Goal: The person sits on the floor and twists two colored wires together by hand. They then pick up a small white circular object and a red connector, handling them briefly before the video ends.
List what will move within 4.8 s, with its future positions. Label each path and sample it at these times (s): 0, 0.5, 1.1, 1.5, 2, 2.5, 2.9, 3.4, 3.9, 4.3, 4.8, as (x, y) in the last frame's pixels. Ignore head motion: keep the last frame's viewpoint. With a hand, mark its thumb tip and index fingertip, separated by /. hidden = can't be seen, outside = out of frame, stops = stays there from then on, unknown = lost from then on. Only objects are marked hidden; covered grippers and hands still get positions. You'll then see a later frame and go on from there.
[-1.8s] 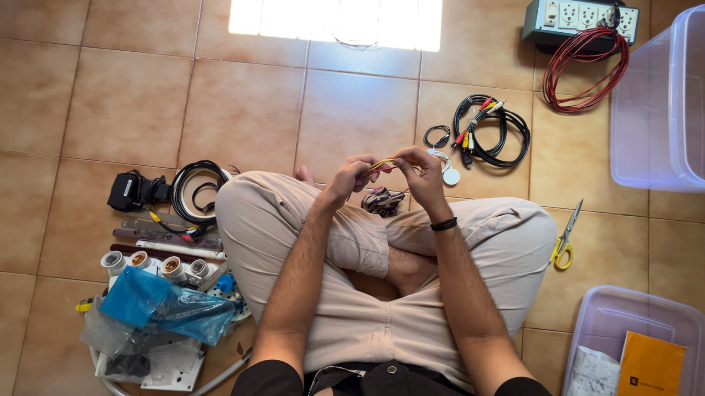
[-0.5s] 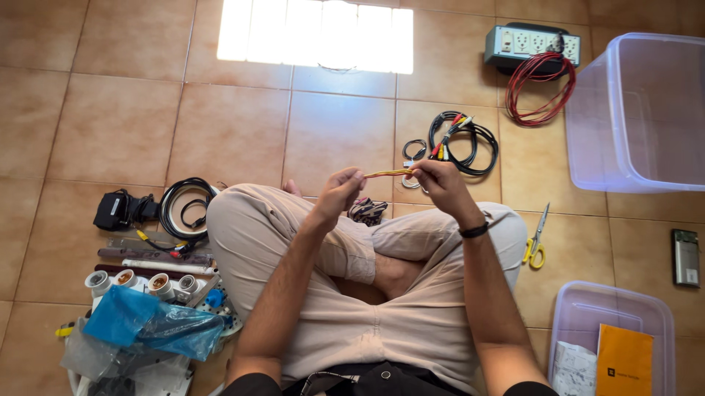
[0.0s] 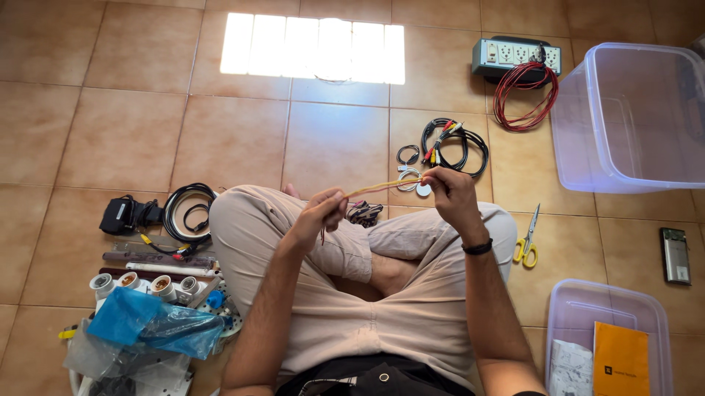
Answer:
red and yellow wire pair: (374, 188) (373, 237) (374, 227) (386, 231) (388, 232) (387, 232) (382, 234) (386, 233) (390, 232) (390, 231) (384, 229)
left hand: (339, 192)/(339, 211) (403, 196)/(407, 212) (326, 183)/(338, 197) (338, 204)/(346, 216) (335, 199)/(346, 216) (323, 194)/(341, 209) (328, 196)/(335, 219) (336, 196)/(344, 212) (329, 197)/(341, 210) (328, 197)/(343, 212) (319, 195)/(330, 210)
right hand: (426, 177)/(425, 177) (408, 192)/(408, 189) (430, 245)/(402, 231) (425, 226)/(417, 231) (442, 218)/(428, 217) (435, 215)/(421, 208) (435, 214)/(423, 214) (438, 212)/(429, 209) (444, 208)/(437, 210) stops

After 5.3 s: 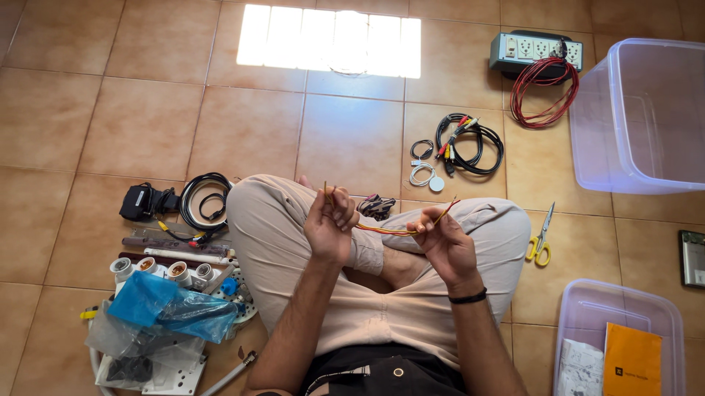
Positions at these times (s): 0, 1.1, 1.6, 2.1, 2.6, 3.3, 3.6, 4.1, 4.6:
red and yellow wire pair: (386, 231) (396, 220) (385, 226) (385, 226) (388, 227) (398, 223) (399, 223) (393, 231) (396, 214)
left hand: (318, 189)/(337, 203) (398, 213)/(403, 212) (381, 223)/(395, 228) (382, 202)/(386, 227) (380, 193)/(397, 220) (398, 204)/(401, 217) (393, 200)/(388, 219) (376, 188)/(397, 220) (398, 192)/(394, 207)
right hand: (446, 214)/(427, 210) (412, 205)/(405, 200) (401, 212)/(393, 207) (397, 218)/(388, 208) (406, 208)/(392, 206) (423, 204)/(412, 193) (431, 194)/(421, 184) (411, 205)/(400, 201) (404, 196)/(403, 191)

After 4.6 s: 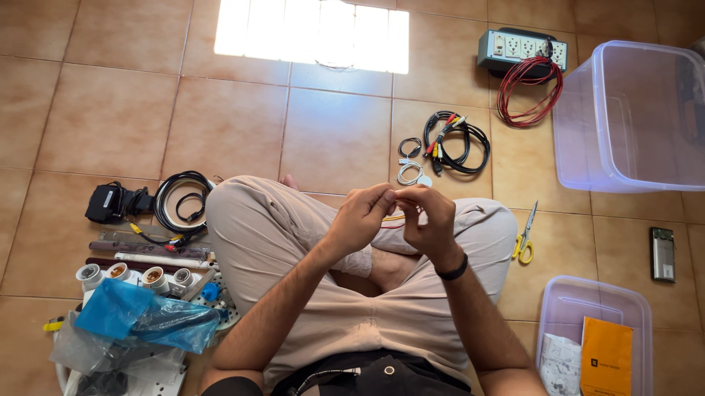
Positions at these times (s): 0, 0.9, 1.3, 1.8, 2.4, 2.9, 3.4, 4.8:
red and yellow wire pair: (391, 215) (383, 206) (382, 200) (377, 196) (373, 202) (370, 198) (346, 183) (370, 186)
left hand: (393, 191)/(388, 206) (379, 193)/(383, 205) (379, 193)/(372, 201) (373, 190)/(371, 198) (370, 187)/(368, 202) (364, 181)/(362, 195) (328, 169)/(331, 184) (373, 195)/(367, 193)
right hand: (399, 196)/(399, 192) (387, 193)/(386, 192) (386, 197)/(380, 199) (382, 191)/(378, 190) (382, 188)/(377, 193) (385, 187)/(380, 186) (390, 190)/(395, 190) (385, 196)/(378, 191)

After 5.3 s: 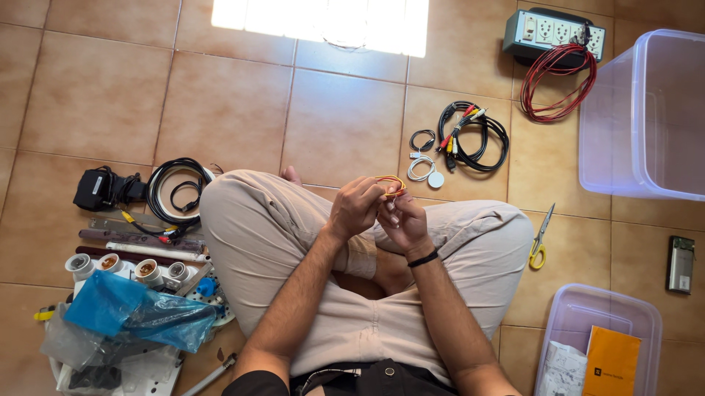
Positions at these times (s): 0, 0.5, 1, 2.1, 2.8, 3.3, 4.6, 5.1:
red and yellow wire pair: (389, 187) (382, 184) (381, 183) (396, 185) (393, 204) (405, 217) (396, 203) (418, 199)
left hand: (383, 195)/(386, 189) (378, 192)/(379, 190) (387, 191)/(379, 195) (391, 195)/(392, 189) (389, 201)/(399, 193) (392, 198)/(390, 195) (386, 195)/(397, 188) (399, 195)/(396, 202)
right hand: (399, 200)/(393, 192) (408, 191)/(389, 186) (396, 187)/(389, 189) (396, 193)/(398, 193) (403, 198)/(406, 200) (402, 195)/(403, 197) (407, 195)/(408, 196) (406, 197)/(409, 198)

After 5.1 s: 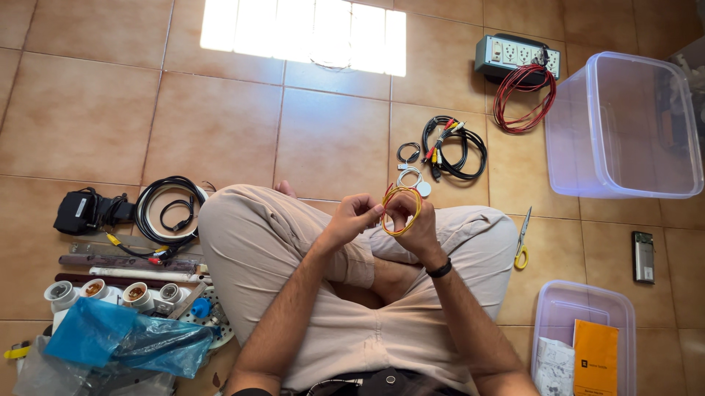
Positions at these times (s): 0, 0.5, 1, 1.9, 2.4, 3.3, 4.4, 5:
red and yellow wire pair: (401, 210) (407, 208) (402, 216) (378, 215) (391, 221) stops
left hand: (382, 207)/(379, 214) (378, 201)/(382, 194) (383, 207)/(386, 197) (381, 205)/(381, 205) stops

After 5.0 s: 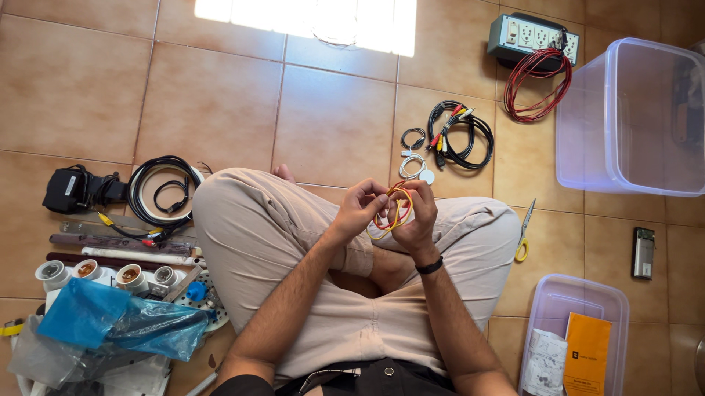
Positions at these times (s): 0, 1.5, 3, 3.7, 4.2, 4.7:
left hand: (386, 197)/(387, 195) (375, 184)/(376, 182) (379, 191)/(380, 190) (382, 197)/(385, 195) (374, 190)/(380, 191) (379, 194)/(383, 194)
right hand: (390, 199)/(395, 195) (437, 192)/(406, 197) (402, 193)/(397, 185) (398, 199)/(388, 190) stops

